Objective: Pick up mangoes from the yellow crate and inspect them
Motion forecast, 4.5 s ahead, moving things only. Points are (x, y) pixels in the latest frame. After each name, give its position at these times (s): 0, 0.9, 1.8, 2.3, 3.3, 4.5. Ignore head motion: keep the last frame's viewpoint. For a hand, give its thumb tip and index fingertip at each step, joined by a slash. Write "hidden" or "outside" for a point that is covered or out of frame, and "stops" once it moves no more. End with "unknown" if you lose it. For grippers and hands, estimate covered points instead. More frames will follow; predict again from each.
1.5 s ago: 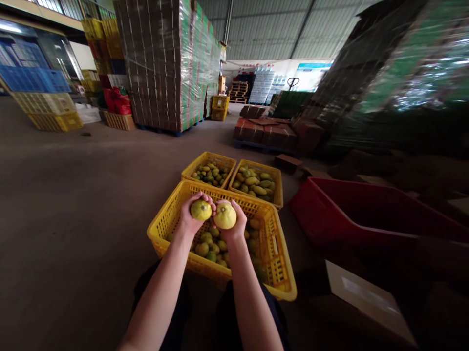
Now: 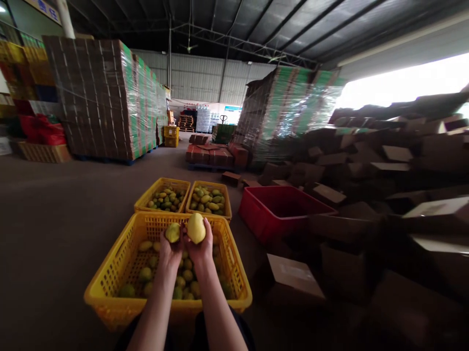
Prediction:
small yellow-green mango: (173, 233) hidden (166, 238) (165, 229) (159, 226) (149, 231)
large pale yellow mango: (196, 228) (184, 225) (192, 233) (190, 222) hidden (190, 233)

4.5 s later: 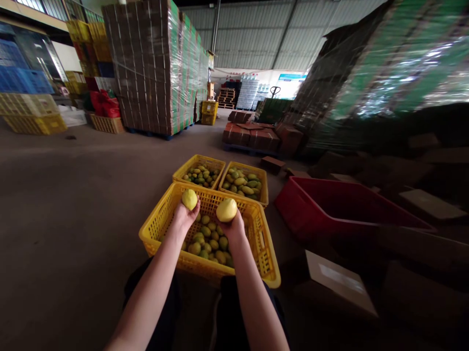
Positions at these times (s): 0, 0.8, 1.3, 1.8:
small yellow-green mango: (189, 200) (197, 204) (206, 229) (204, 192)
left hand: (187, 196)/(194, 192) (195, 188)/(201, 193) (203, 219)/(203, 219) (182, 168)/(180, 167)
right hand: (231, 206)/(228, 205) (228, 197)/(218, 202) (231, 202)/(227, 201) (235, 206)/(231, 207)

